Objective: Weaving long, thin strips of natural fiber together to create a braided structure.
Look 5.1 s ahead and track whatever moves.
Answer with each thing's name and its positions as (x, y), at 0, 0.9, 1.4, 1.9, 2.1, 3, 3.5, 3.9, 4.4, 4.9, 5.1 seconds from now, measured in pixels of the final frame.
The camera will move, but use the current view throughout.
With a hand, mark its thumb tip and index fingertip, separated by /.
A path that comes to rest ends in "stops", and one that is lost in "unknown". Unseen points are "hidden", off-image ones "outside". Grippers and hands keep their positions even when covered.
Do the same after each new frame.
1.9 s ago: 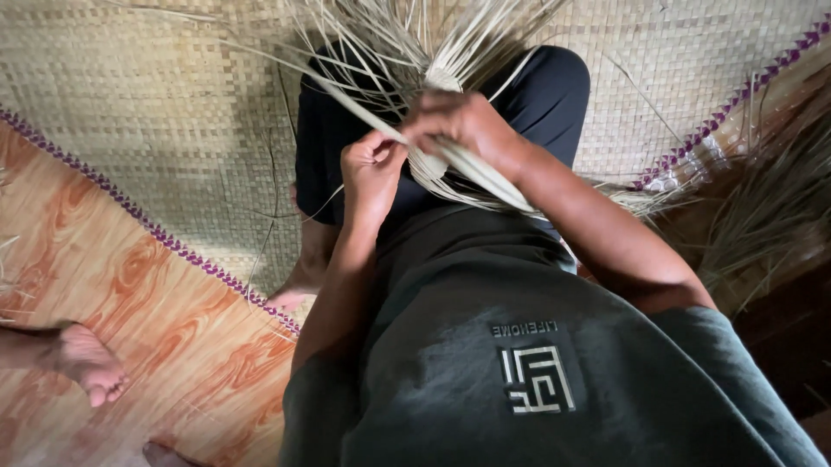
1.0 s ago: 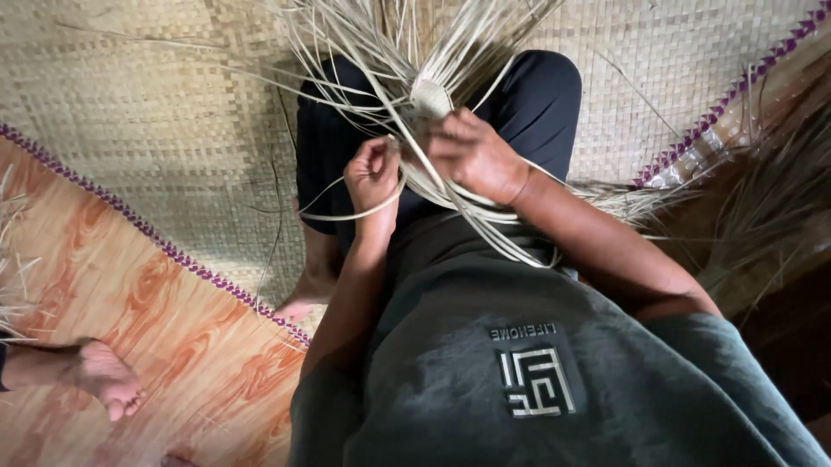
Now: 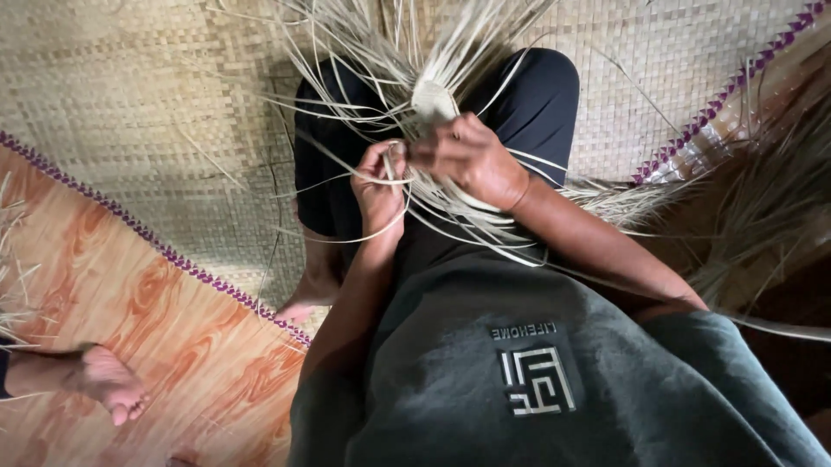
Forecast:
left hand: (402, 151)/(403, 150) (412, 151)/(406, 147) (417, 161)/(413, 155) (410, 153)/(409, 153) (419, 161)/(417, 165) (423, 143)/(414, 145) (424, 152)/(409, 122) (341, 83)/(337, 82) (239, 106)/(232, 85) (411, 132)/(420, 137) (413, 138)/(411, 124)
right hand: (419, 169)/(417, 165) (415, 145)/(412, 140) (391, 152)/(400, 145) (425, 178)/(421, 172) (430, 173)/(421, 166) (435, 171)/(428, 139) (432, 186)/(418, 168) (532, 229)/(524, 228) (724, 208)/(793, 203) (438, 160)/(450, 160) (432, 167)/(444, 171)

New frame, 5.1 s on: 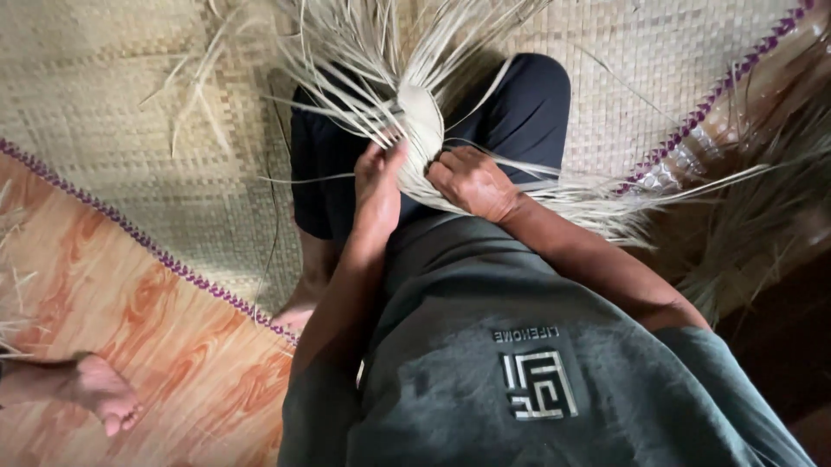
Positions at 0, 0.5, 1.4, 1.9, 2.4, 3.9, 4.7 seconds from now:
partly woven straw piece with long loose strands: (419, 134) (420, 131) (434, 112) (427, 111) (420, 128) (421, 126) (427, 127)
left hand: (410, 143)/(408, 129) (416, 152)/(401, 136) (410, 151)/(404, 140) (401, 183)/(377, 158) (394, 147)/(388, 156) (394, 154)/(402, 150) (398, 159)/(406, 160)
right hand: (428, 170)/(440, 174) (439, 169)/(443, 167) (359, 165)/(353, 162) (415, 152)/(399, 151) (432, 162)/(436, 115) (401, 181)/(405, 172) (412, 172)/(408, 168)

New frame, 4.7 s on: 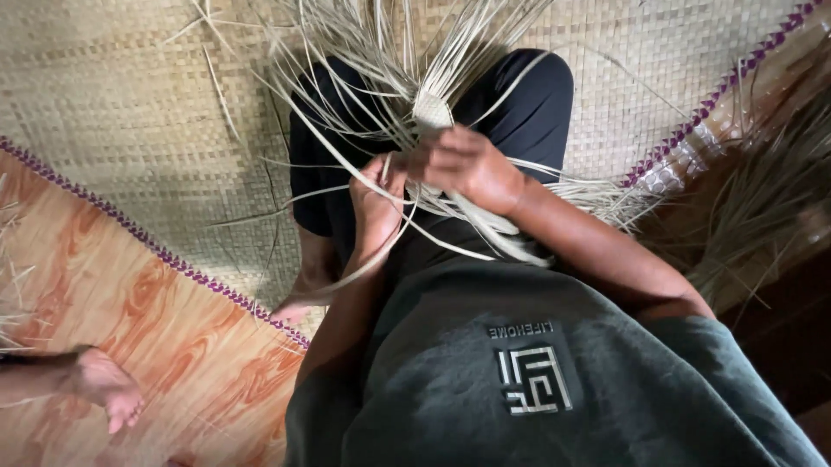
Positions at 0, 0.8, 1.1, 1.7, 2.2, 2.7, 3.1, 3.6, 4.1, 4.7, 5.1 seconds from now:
partly woven straw piece with long loose strands: (431, 130) (429, 132) (429, 151) (426, 146) (431, 135) (428, 138) (430, 134) (432, 150) (432, 140) (454, 131) (446, 131)
left hand: (401, 161)/(410, 163) (411, 166)/(414, 169) (410, 168)/(406, 157) (410, 165)/(414, 170) (403, 162)/(412, 164) (415, 155)/(413, 150) (411, 143)/(414, 140) (250, 83)/(243, 84) (381, 185)/(369, 139) (382, 21)/outside (412, 168)/(423, 153)
right hand: (415, 176)/(412, 171) (414, 168)/(425, 165) (413, 139)/(401, 128) (393, 150)/(401, 139) (423, 178)/(438, 176) (430, 143)/(423, 131) (422, 200)/(420, 151) (622, 221)/(598, 216) (565, 141)/(579, 102) (447, 181)/(449, 178) (451, 179)/(452, 178)

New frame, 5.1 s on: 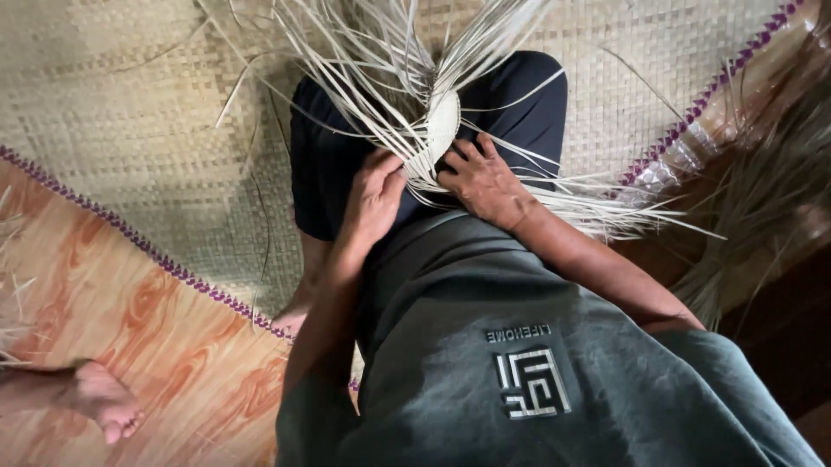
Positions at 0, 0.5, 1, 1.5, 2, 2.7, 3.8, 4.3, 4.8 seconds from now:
partly woven straw piece with long loose strands: (438, 132) (433, 124) (431, 125) (417, 119) (420, 116) (424, 115) (433, 92) (377, 133) (410, 105)
left hand: (404, 169)/(414, 155) (416, 140)/(416, 157) (430, 143)/(428, 129) (412, 141)/(398, 124) (412, 131)/(411, 123) (409, 136)/(405, 120) (400, 122)/(399, 108) (277, 206)/(259, 204) (259, 244)/(256, 249)
right hand: (443, 181)/(445, 179) (440, 178)/(446, 178) (442, 181)/(448, 182) (414, 135)/(402, 125) (406, 126)/(406, 117) (407, 121)/(396, 108) (416, 118)/(410, 119) (361, 202)/(353, 176) (531, 136)/(529, 128)

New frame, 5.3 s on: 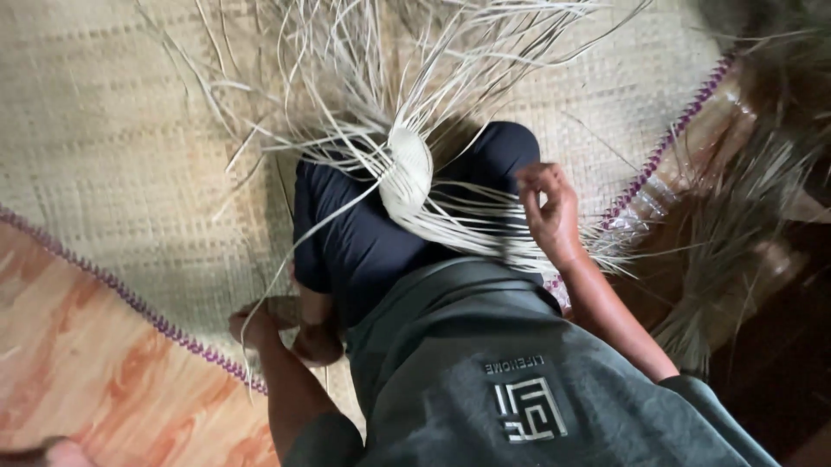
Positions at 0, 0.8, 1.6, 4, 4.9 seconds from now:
left hand: (250, 306)/(250, 316) (243, 296)/(234, 295) (252, 250)/(240, 258) (384, 237)/(385, 237) (312, 171)/(318, 151)
right hand: (524, 181)/(516, 177) (512, 191)/(509, 184) (496, 181)/(495, 179) (438, 211)/(414, 205) (704, 331)/(710, 331)

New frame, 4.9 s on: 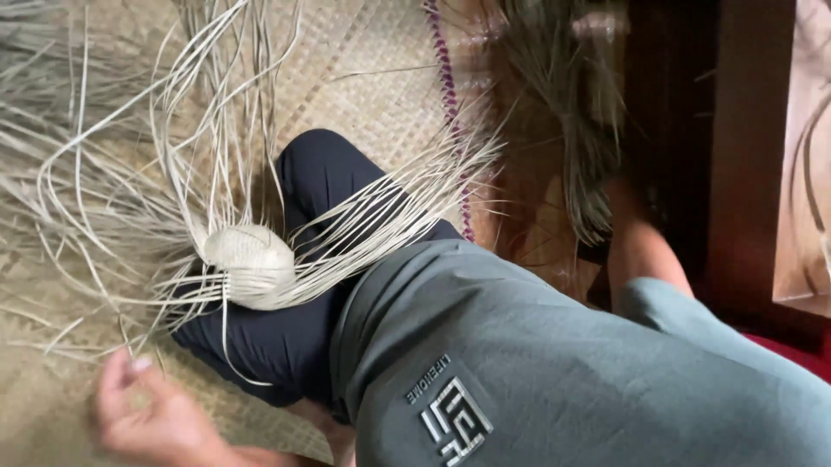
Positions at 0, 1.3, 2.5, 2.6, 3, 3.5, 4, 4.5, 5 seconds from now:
partly woven straw piece with long loose strands: (251, 265) (228, 267) (220, 283) (219, 284) (219, 281) (233, 272) (234, 278) (233, 278) (247, 291)
left hand: (139, 368)/(124, 351) (214, 316)/(215, 317) (225, 325)/(232, 324) (224, 325)/(232, 324) (223, 317)/(230, 318) (246, 325)/(245, 319) (226, 341)/(229, 339) (240, 322)/(236, 319) (237, 332)/(228, 326)
right hand: (607, 143)/(613, 137) (265, 298)/(228, 272) (199, 328)/(198, 325) (195, 330)/(195, 325) (194, 334)/(193, 329) (236, 310)/(234, 307) (242, 233)/(228, 236) (238, 341)/(226, 330) (217, 320)/(198, 335)

